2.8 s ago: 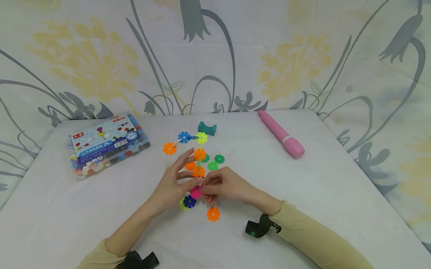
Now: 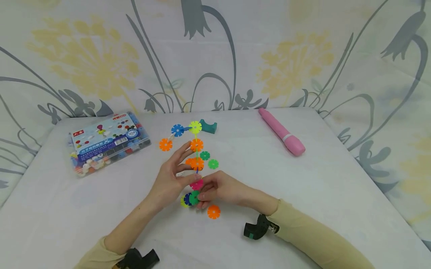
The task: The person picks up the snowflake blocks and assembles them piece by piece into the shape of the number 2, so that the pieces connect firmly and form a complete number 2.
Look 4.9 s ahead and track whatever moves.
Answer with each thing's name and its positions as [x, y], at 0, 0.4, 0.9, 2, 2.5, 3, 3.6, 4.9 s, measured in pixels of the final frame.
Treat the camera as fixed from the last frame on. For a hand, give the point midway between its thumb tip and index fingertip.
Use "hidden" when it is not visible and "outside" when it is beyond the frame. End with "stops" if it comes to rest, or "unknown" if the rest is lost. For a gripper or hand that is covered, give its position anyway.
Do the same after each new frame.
pink snowflake block: [197, 185] [198, 185] [198, 186] [198, 183] [196, 181] [197, 184] [196, 184] [188, 190]
dark green snowflake block: [195, 197] [196, 198] [196, 200] [198, 194] [197, 192] [198, 194] [194, 194] [184, 205]
right hand: [199, 195] [198, 195] [199, 197] [194, 199] [197, 198] [198, 199] [195, 193] [202, 182]

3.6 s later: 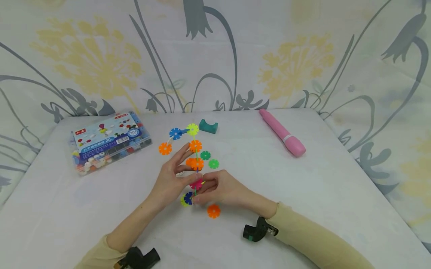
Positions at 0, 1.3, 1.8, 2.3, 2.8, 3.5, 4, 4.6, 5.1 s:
multicolored snowflake block assembly: [195, 146] [195, 152] [191, 155] [183, 146] [182, 145] [187, 147] [194, 146] stops
pink snowflake block: [197, 184] [189, 190] [187, 192] [186, 184] [187, 183] [190, 186] stops
dark green snowflake block: [195, 193] [185, 204] [184, 205] [186, 197] stops
yellow snowflake block: hidden [201, 180] [210, 183] [197, 199] [190, 205] stops
left hand: [197, 158] [195, 162] [191, 165] [189, 162] [189, 161] [193, 164] stops
right hand: [196, 192] [202, 182] [209, 184] [200, 200] [194, 208] [193, 208] [194, 207] [192, 208] [190, 207]

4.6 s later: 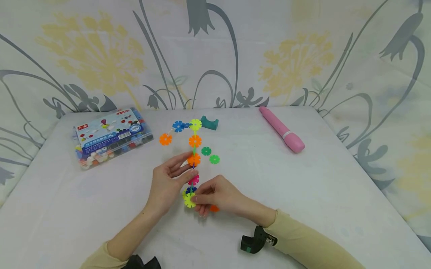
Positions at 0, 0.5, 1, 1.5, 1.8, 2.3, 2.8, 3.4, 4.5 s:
multicolored snowflake block assembly: [195, 141] [194, 140] [190, 139] [193, 142] [193, 141] [195, 142] [202, 145] [204, 143] [220, 145]
pink snowflake block: [193, 179] [193, 179] [190, 175] [192, 179] [192, 178] [194, 179] [194, 178] [194, 176] [203, 177]
dark green snowflake block: [191, 190] [190, 189] [191, 186] [192, 189] [190, 188] [193, 189] [190, 192] hidden [199, 186]
left hand: [197, 162] [196, 161] [193, 159] [195, 161] [196, 161] [197, 161] [203, 165] [202, 165] [208, 173]
right hand: [194, 202] [192, 200] [195, 197] [195, 199] [194, 200] [195, 199] [193, 201] [205, 180] [216, 161]

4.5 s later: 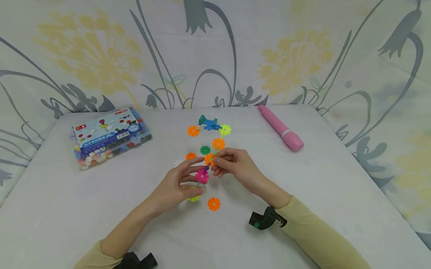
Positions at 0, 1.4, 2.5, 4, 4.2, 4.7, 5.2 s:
multicolored snowflake block assembly: [218, 144] [214, 137] [209, 131] [215, 139] [215, 140] [213, 138] [210, 136]
pink snowflake block: [202, 176] [200, 170] [195, 161] [197, 168] [197, 169] [195, 166] [191, 164]
dark green snowflake block: [198, 185] [196, 179] [192, 172] hidden hidden hidden hidden
yellow snowflake block: [195, 196] [193, 189] [190, 182] [190, 187] [190, 187] [188, 186] [184, 184]
orange snowflake block: [213, 204] [213, 204] [198, 176] [198, 180] [198, 181] [196, 179] [192, 178]
left hand: [207, 173] [202, 171] [198, 163] [199, 167] [199, 167] [197, 165] [194, 163]
right hand: [215, 161] [217, 183] [205, 177] [202, 182] [202, 182] [202, 181] [218, 158]

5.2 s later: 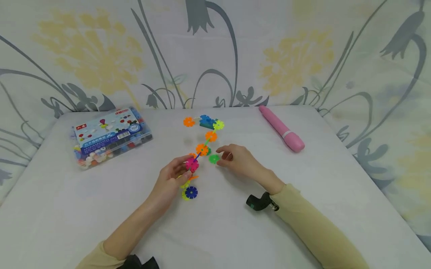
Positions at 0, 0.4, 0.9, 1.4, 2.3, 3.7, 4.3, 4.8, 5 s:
multicolored snowflake block assembly: [211, 137] [212, 138] [212, 138] [212, 138] [214, 139] [222, 148] stops
light green snowflake block: [214, 158] [212, 164] [213, 167] [208, 179] [204, 179] [204, 183] stops
right hand: [219, 159] [217, 163] [217, 167] [211, 178] [207, 177] [206, 181] stops

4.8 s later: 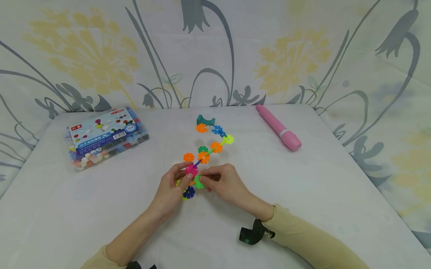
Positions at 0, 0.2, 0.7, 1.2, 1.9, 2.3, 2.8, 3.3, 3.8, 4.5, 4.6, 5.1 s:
multicolored snowflake block assembly: [216, 148] [218, 149] [218, 150] [214, 144] [197, 135] [198, 137] [201, 137] [203, 137] [201, 137] [206, 140] stops
pink snowflake block: [192, 171] [193, 172] [193, 172] [190, 168] [179, 163] [179, 162] [183, 163] [184, 162] [183, 163] [186, 165] stops
orange snowflake block: [191, 184] [192, 184] [192, 186] [190, 183] [183, 176] [182, 177] [184, 177] [185, 177] [184, 177] [187, 179] stops
light green snowflake block: [199, 182] [199, 183] [200, 184] [197, 180] [190, 171] [189, 172] [193, 172] [194, 173] [193, 172] [195, 175] stops
dark green snowflake block: [203, 149] [203, 149] [203, 149] [203, 149] [203, 149] [202, 153] [202, 173] [202, 176] [202, 172] [203, 171] stops
left hand: [194, 169] [195, 170] [196, 171] [192, 166] [181, 161] [181, 160] [184, 161] [185, 161] [184, 160] [187, 163] stops
right hand: [200, 179] [201, 179] [201, 181] [200, 177] [208, 151] [206, 153] [202, 169] [202, 174] [206, 173] stops

